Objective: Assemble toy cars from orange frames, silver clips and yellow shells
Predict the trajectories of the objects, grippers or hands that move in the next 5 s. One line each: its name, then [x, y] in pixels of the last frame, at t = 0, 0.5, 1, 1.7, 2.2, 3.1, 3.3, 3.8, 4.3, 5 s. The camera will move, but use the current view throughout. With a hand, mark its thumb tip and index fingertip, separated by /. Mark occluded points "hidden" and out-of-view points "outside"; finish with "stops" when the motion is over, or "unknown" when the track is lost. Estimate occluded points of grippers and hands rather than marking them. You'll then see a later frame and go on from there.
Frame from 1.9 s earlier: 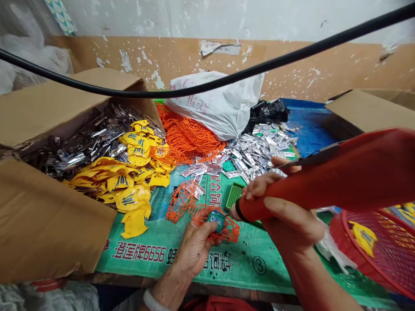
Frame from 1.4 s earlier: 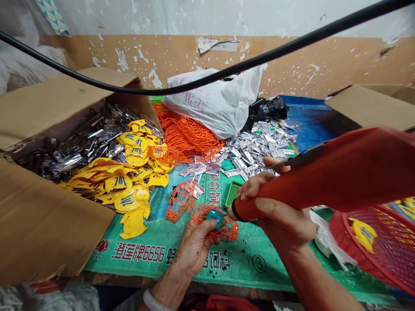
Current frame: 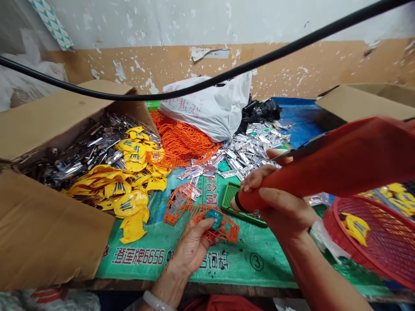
orange electric screwdriver: [327, 168] [272, 146] [267, 147] [262, 147] [305, 146] [270, 186] [272, 189] [272, 203] [301, 147] [302, 136]
orange car frame with teal piece: [217, 223] [220, 230] [221, 230] [219, 225] [215, 222] [213, 223] [213, 223] [210, 221] [218, 230] [203, 238]
left hand: [214, 219]/[213, 215] [220, 227]/[217, 217] [220, 229]/[218, 217] [215, 219]/[213, 211] [212, 218]/[210, 210] [214, 219]/[211, 210] [215, 220]/[212, 210] [214, 218]/[211, 210] [214, 223]/[212, 215] [200, 233]/[199, 218]
right hand: [259, 190]/[270, 163] [240, 158]/[245, 159] [237, 158]/[240, 161] [233, 159]/[239, 161] [259, 165]/[264, 149] [245, 203]/[253, 169] [239, 209]/[246, 176] [232, 217]/[237, 187] [252, 161]/[261, 159] [194, 191]/[196, 184]

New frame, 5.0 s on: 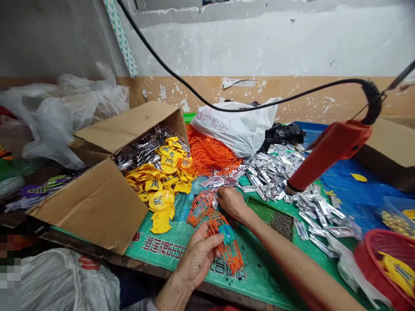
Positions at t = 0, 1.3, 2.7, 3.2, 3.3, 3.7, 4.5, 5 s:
orange car frame with teal piece: [226, 239] [226, 243] [230, 247] [228, 248] [228, 248] [235, 264] [245, 239] [250, 236]
silver clip: hidden [235, 224] [236, 230] [242, 231] [248, 241] [245, 254] [250, 247] hidden
left hand: [224, 234]/[222, 222] [235, 238]/[234, 223] [241, 239]/[241, 227] [228, 229]/[233, 227] [232, 232]/[237, 231] [240, 237]/[250, 251] [248, 247]/[255, 243] [249, 266]/[267, 252]
right hand: [215, 198]/[217, 192] [234, 238]/[238, 211] [237, 237]/[235, 226] [250, 235]/[247, 225] [256, 243]/[251, 233] [253, 252]/[245, 240] [251, 249]/[249, 247] [262, 265]/[257, 259]

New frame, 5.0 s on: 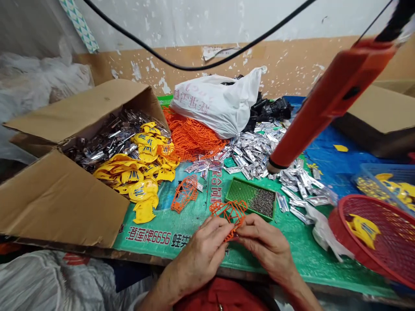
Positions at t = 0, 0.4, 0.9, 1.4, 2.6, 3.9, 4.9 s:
left hand: [227, 244]/[245, 229] [222, 241]/[236, 228] [225, 240]/[237, 230] [224, 239]/[234, 237] [216, 227]/[225, 232] [219, 224]/[227, 225] [227, 234]/[230, 232]
right hand: [239, 241]/[233, 237] [240, 239]/[233, 238] [239, 238]/[234, 238] [236, 237]/[231, 229] [243, 233]/[236, 226] [242, 231]/[237, 223] [239, 235]/[235, 230]

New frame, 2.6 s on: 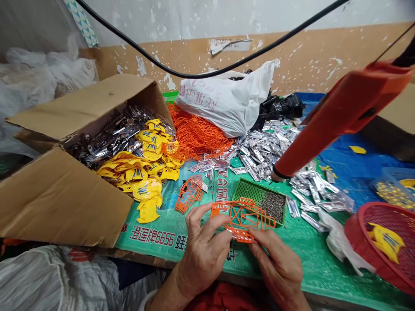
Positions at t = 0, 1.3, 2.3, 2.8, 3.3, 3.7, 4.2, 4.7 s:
orange car frame with teal piece: [243, 219] [241, 216] [242, 220] [240, 221] [240, 221] [243, 222] [239, 223] [234, 225]
left hand: [224, 233]/[234, 239] [226, 229]/[235, 231] [235, 241]/[238, 238] [238, 243]/[235, 241] [237, 240]/[238, 240] [234, 242]/[239, 241] [233, 244]/[237, 247] [230, 248]/[233, 248]

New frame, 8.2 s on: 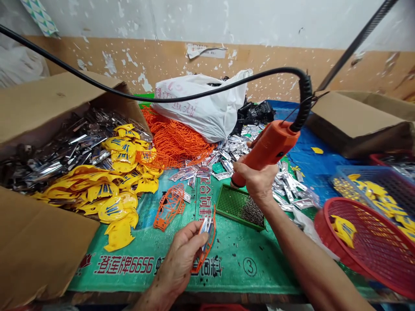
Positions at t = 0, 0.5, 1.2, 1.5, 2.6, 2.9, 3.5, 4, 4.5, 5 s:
orange electric screwdriver: [266, 152] [264, 153] [297, 141] [302, 177] [294, 187] [296, 195] [291, 146] [266, 152] stops
orange car frame with teal piece: [206, 243] [207, 244] [208, 247] [208, 247] [209, 247] [207, 252] [206, 246] stops
silver clip: [206, 227] [208, 231] [210, 231] [211, 232] [212, 233] [211, 234] [208, 231] [204, 229] [205, 230] [208, 231]
left hand: [211, 233]/[213, 232] [213, 235]/[213, 241] [215, 238]/[216, 236] [215, 240]/[216, 237] [216, 244]/[225, 231] [216, 243]/[223, 231] [212, 237]/[217, 230] [207, 236]/[212, 236] [205, 237]/[214, 234] [209, 237]/[212, 219]
right hand: [235, 162]/[240, 164] [234, 163]/[240, 163] [247, 159]/[255, 156] [250, 200]/[264, 166] [226, 215]/[241, 176] [225, 218]/[240, 184] [249, 159]/[256, 156] [234, 162]/[241, 161] [235, 162]/[242, 160] [233, 162]/[242, 154]

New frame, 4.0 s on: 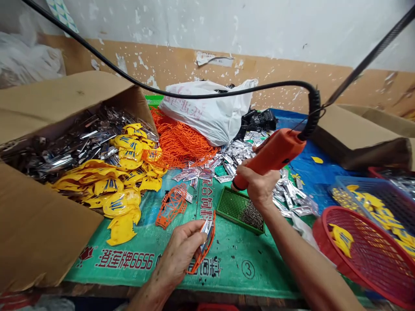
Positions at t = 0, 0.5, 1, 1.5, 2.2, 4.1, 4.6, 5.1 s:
orange electric screwdriver: [269, 158] [269, 159] [267, 157] [298, 151] [271, 229] [280, 251] [290, 182] [289, 161]
orange car frame with teal piece: [205, 244] [205, 245] [206, 245] [211, 247] [210, 254] [215, 253] [212, 250] [208, 232]
silver clip: [206, 229] [207, 230] [209, 231] [214, 237] [216, 247] [217, 236] [213, 247] [212, 253]
left hand: [208, 235]/[213, 236] [207, 236]/[215, 234] [210, 237]/[214, 220] [218, 239]/[222, 228] [217, 237]/[224, 229] [219, 238]/[221, 233] [216, 252]/[216, 245] [206, 256]/[215, 253]
right hand: [238, 166]/[244, 165] [239, 165]/[245, 164] [237, 165]/[246, 158] [257, 163]/[268, 152] [261, 236]/[266, 187] [232, 247]/[244, 206] [260, 183]/[272, 177] [228, 206]/[233, 187]

